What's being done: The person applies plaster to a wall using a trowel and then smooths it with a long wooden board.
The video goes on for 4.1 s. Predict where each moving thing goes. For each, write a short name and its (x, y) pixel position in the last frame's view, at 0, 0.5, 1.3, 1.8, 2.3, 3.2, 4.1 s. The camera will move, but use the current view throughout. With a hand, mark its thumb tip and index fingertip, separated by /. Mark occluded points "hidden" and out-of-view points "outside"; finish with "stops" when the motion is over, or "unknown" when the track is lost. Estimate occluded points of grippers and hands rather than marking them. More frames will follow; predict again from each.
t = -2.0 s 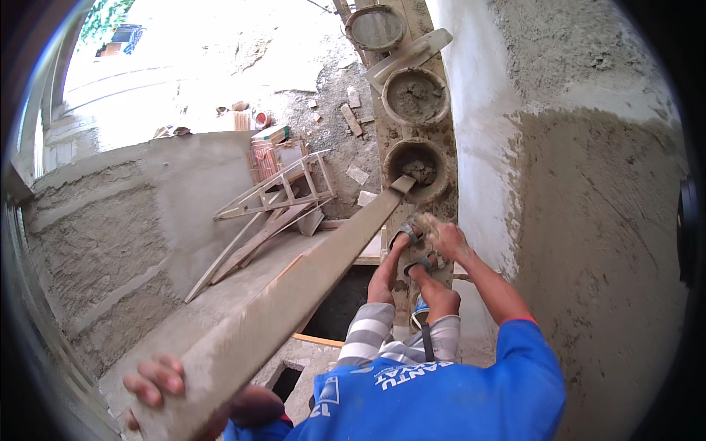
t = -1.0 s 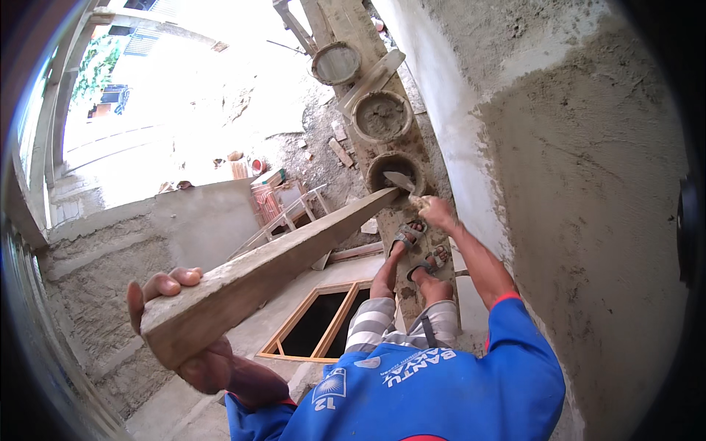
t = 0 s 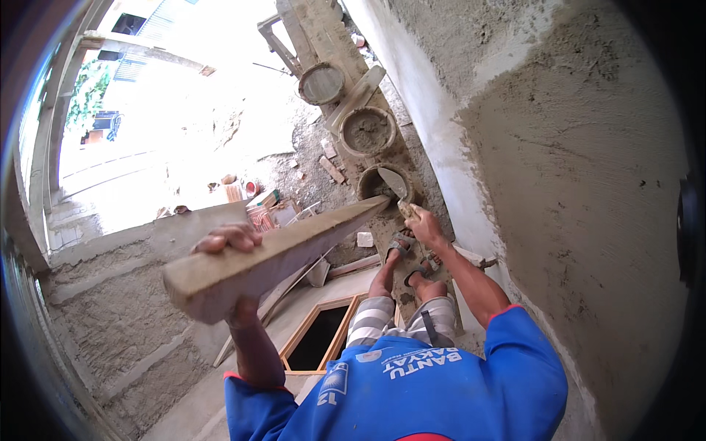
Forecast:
long wooden board: (298, 243) (265, 263) (241, 299) (243, 364) outside (524, 385) (458, 244)
metal trowel with wooden handle: (400, 196) (336, 278) (405, 202) (390, 189) stops
left hand: (246, 290)/(205, 237) (181, 304)/(129, 294) unknown
right hand: (409, 221)/(413, 206) (373, 321)/(364, 295) (404, 222)/(408, 213) (381, 221)/(385, 206) (427, 327)/(476, 285) outside (487, 327)/(481, 318)

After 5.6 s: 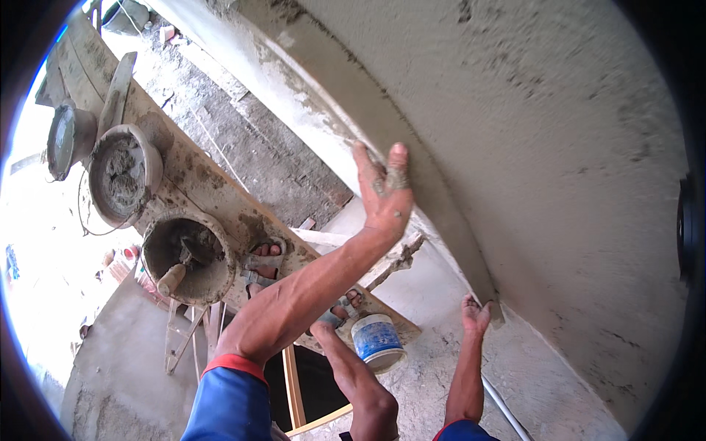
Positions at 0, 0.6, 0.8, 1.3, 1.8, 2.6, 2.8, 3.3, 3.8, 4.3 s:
long wooden board: (414, 182) (405, 160) (448, 123) (469, 135) (613, 131) hidden hidden hidden hidden hidden
left hand: (394, 141)/(358, 140) (365, 58)/(317, 76) (554, 170)/(458, 127) unknown
right hand: (490, 300)/(481, 287) (498, 302)/(488, 287) (529, 336)/(522, 325) (543, 334)/(533, 319) (577, 354)/(566, 338) (611, 394)/(609, 383) (623, 416)/(621, 410) unknown

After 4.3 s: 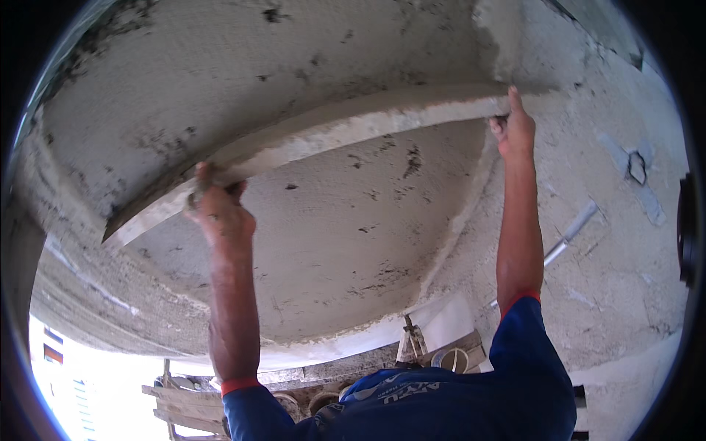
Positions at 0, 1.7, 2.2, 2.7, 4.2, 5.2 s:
long wooden board: (331, 128) (190, 3) (230, 86) (273, 163) (344, 145) (361, 308)
right hand: (510, 94)/(498, 104) (451, 3)/outside unknown

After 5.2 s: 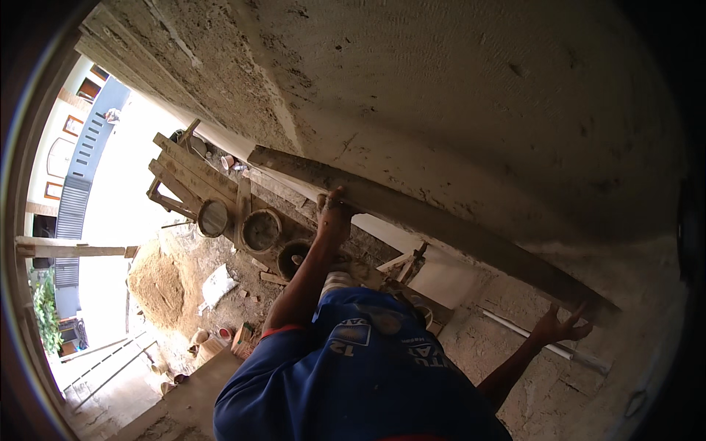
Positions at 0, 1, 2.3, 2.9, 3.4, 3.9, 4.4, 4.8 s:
long wooden board: (430, 223) (432, 273) (268, 319) (224, 348) (257, 336) (237, 344) (216, 356) (226, 338)
metal trowel with wooden handle: (298, 259) (298, 259) (298, 259) (298, 259) (297, 258) (300, 260) (260, 313) (290, 318)
left hand: (337, 189)/(346, 186) (343, 261)/(349, 259) (250, 322)/(232, 313) (231, 371)/(195, 399) (224, 432)/(193, 428) (220, 411)/(189, 422) (247, 378)/(202, 399) (234, 375)/(206, 403)
right hand: (562, 301)/(584, 301) (604, 295)/(609, 272) (283, 335)/(274, 305) (286, 322)/(272, 307) (296, 261)/(301, 250) (311, 255)/(312, 251) (314, 320)/(285, 307) (335, 319)/(308, 317)

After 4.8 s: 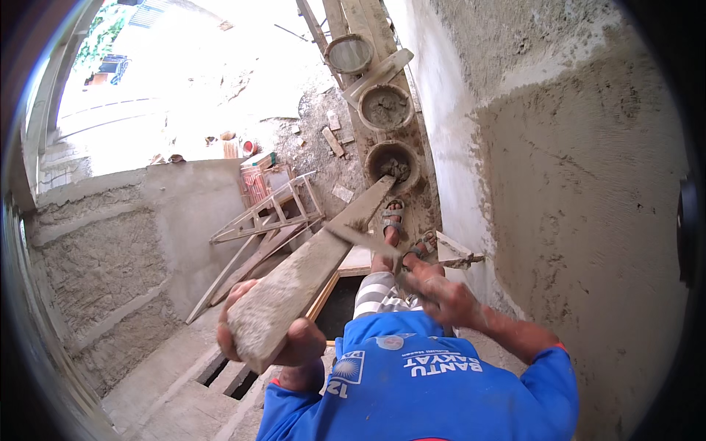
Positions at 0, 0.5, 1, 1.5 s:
long wooden board: (325, 254) (331, 213) (320, 225) (322, 261)
metal trowel with wooden handle: (388, 256) (397, 196) (397, 179) (397, 172)
left hand: (302, 331)/(210, 324) (229, 330)/(176, 310) (215, 368)/(154, 332) outside/(120, 405)
right hand: (424, 297)/(410, 275) (409, 211)/(400, 199) (407, 203)/(404, 191) (402, 200)/(407, 185)

